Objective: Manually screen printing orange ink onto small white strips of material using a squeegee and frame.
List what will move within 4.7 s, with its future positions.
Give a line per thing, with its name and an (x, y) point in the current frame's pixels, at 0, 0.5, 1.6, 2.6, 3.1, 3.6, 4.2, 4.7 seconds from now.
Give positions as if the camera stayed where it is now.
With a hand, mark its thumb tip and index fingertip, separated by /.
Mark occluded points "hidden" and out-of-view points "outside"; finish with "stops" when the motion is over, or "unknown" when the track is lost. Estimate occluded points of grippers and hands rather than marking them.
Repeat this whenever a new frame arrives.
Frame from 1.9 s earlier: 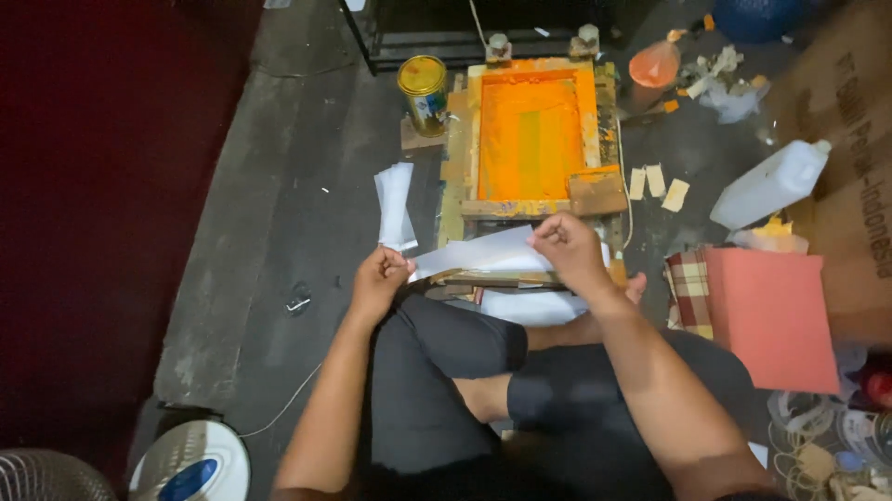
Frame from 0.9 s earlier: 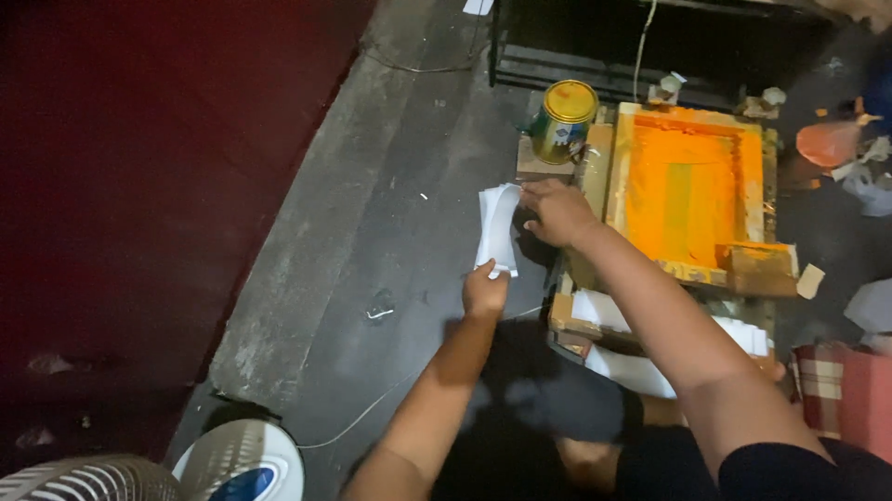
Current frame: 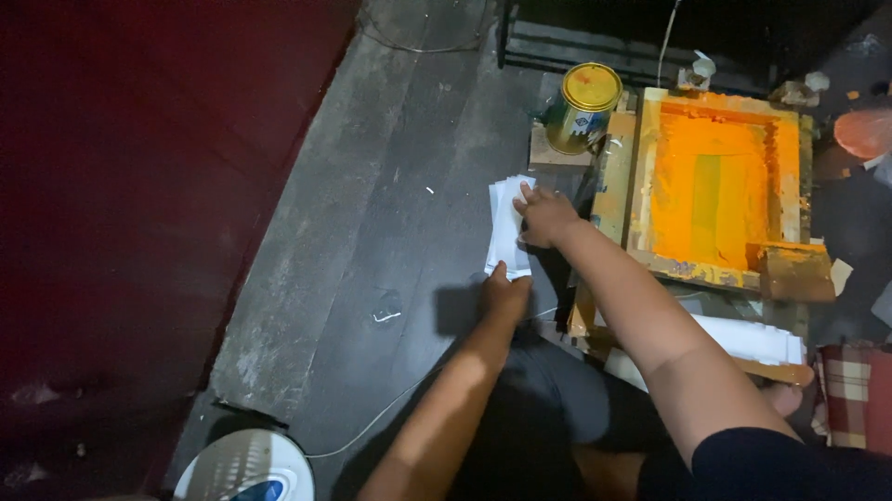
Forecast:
translucent white strip: hidden hidden (724, 346) (714, 342) (711, 342) (713, 340) (762, 310) (782, 289)
left hand: (526, 281)/(504, 264) (524, 275)/(496, 256) (555, 291)/(538, 261) (639, 336)/(650, 324) (631, 335)/(647, 323) (638, 336)/(650, 322) (631, 311)/(615, 275) (723, 351)/(713, 339)
right hand: (522, 236)/(517, 202) (529, 251)/(515, 211) (802, 310)/(790, 289) (740, 357)/(724, 332) (742, 345)/(738, 341) (733, 350)/(733, 343) (768, 329)/(760, 319) (764, 320)/(768, 304)

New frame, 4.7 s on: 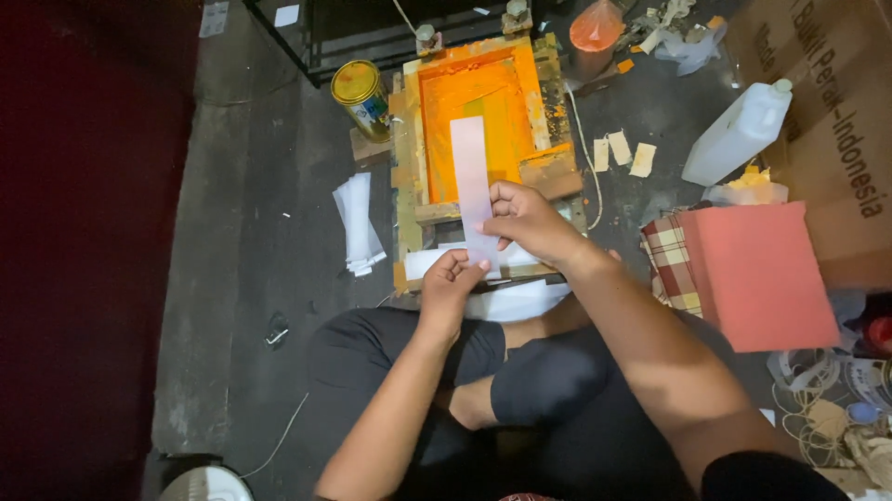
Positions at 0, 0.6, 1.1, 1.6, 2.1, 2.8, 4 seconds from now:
translucent white strip: (474, 196) (491, 207) (502, 214) (511, 220) (502, 217) (438, 205) (388, 198)
wooden printing screen with orange ink: (479, 128) (479, 128) (479, 128) (479, 128) (479, 128) (484, 123) (454, 41)
left hand: (487, 263)/(481, 256) (479, 270)/(475, 276) (482, 285)/(475, 286) (475, 281)/(476, 272) (461, 273)/(455, 260) (409, 266)/(402, 257) (388, 264)/(385, 255)
right hand: (479, 228)/(479, 213) (499, 191)/(501, 186) (532, 162)/(532, 159) (545, 141)/(537, 161) (544, 171)/(541, 153) (527, 211)/(511, 173) (512, 31)/(500, 2)

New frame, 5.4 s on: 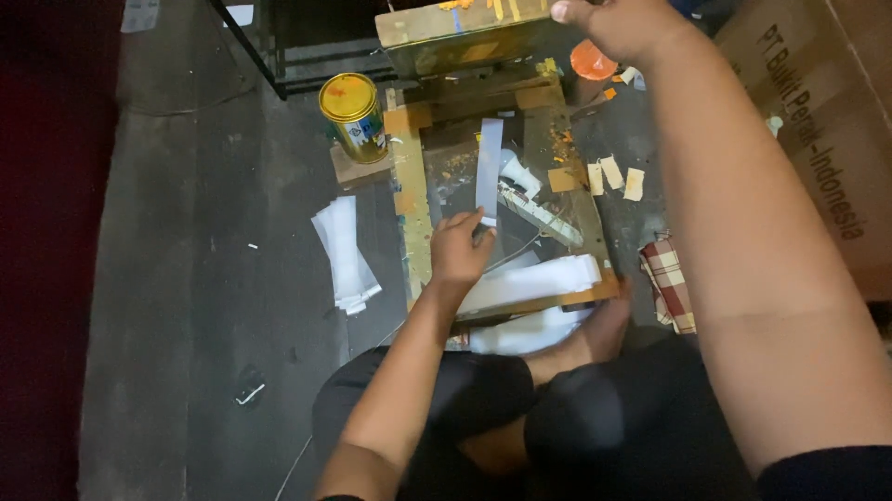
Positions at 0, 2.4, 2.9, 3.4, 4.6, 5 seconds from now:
wooden printing screen with orange ink: (471, 33) hidden hidden (470, 45) (495, 126) (489, 140)
small wooden squeegee: hidden hidden hidden hidden (582, 142) (574, 162)
left hand: (489, 234)/(482, 212) (499, 237)/(497, 216) (502, 242)/(499, 219) (483, 222)/(481, 200) (417, 220)/(430, 209) (451, 235)/(437, 226)

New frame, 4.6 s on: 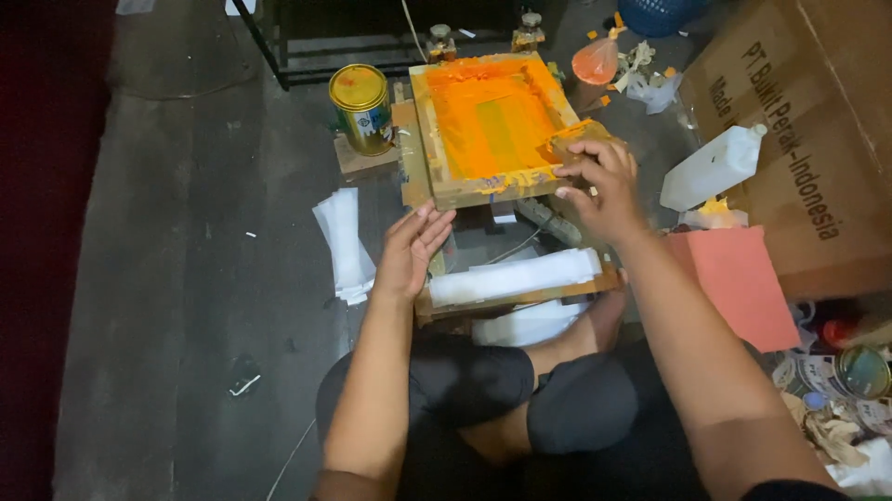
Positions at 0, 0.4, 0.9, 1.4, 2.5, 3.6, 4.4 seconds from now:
wooden printing screen with orange ink: (499, 122) (493, 136) stops
small wooden squeegee: (578, 142) (569, 162) (563, 172) (555, 188) (507, 157) (524, 133) (499, 152)
left hand: (422, 211)/(433, 202) (454, 227)/(438, 219) (452, 237)/(438, 227) (453, 238)/(436, 230) (455, 235)/(439, 235) stops
right hand: (554, 187)/(558, 173) (550, 209)/(550, 194) (553, 217)/(545, 204) (550, 195)/(536, 187) (495, 164)/(481, 157) (513, 139)/(503, 130) (481, 170)/(478, 152)

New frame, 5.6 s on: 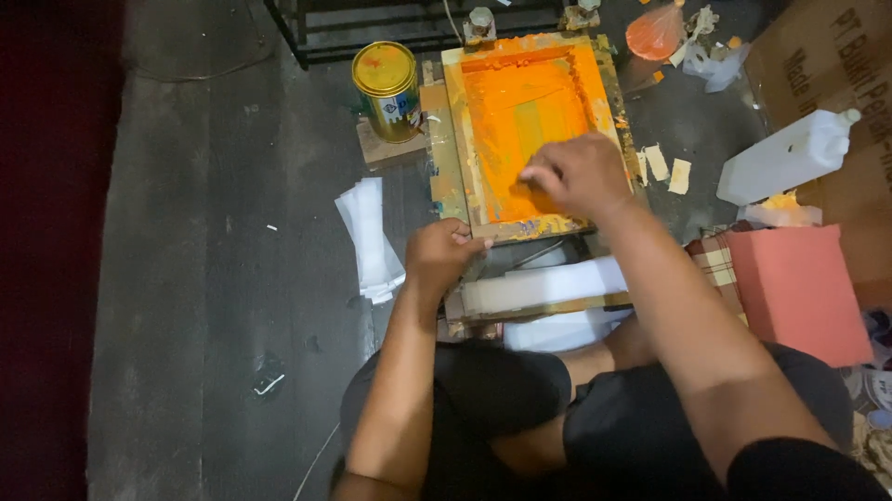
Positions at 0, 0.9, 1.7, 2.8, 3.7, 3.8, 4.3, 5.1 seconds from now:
small wooden squeegee: (551, 189) (544, 135) (554, 197) (544, 167) (542, 113) (539, 131) (552, 181) (543, 126)
right hand: (526, 168)/(543, 173) (511, 134)/(522, 127) (523, 199)/(542, 201) (535, 186)/(523, 164) (529, 128)/(521, 113) (521, 143)/(515, 127) (539, 196)/(528, 176) (535, 131)/(523, 123)

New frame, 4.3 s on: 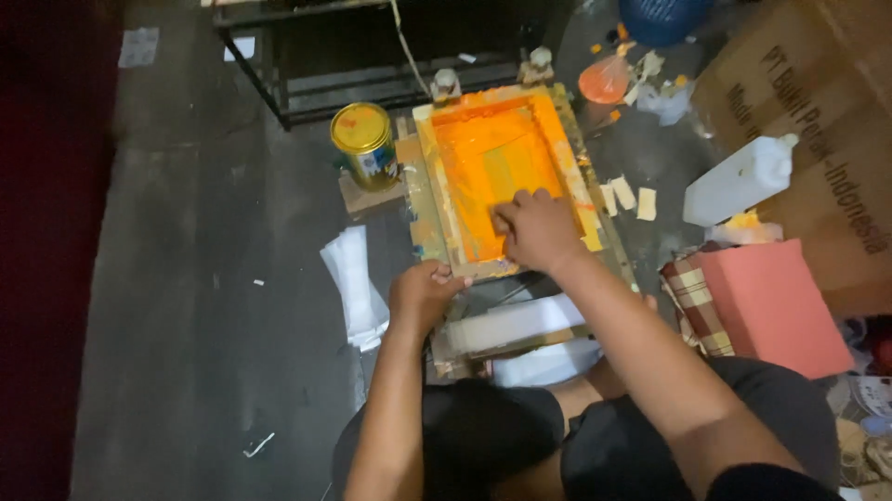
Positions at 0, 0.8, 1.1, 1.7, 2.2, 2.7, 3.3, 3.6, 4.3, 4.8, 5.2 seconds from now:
small wooden squeegee: (521, 217) (507, 169) (502, 167) (533, 240) (517, 178) (504, 170) (529, 243) (516, 190) (512, 172) (532, 246) (549, 243)
right hand: (511, 231)/(500, 214) (500, 174)/(489, 168) (491, 183)/(482, 166) (515, 249)/(511, 242) (509, 181)/(501, 184) (493, 186)/(483, 172) (523, 260)/(511, 248) (513, 197)/(503, 195) (501, 185)/(493, 172) (537, 257)/(519, 243) (566, 246)/(544, 230)

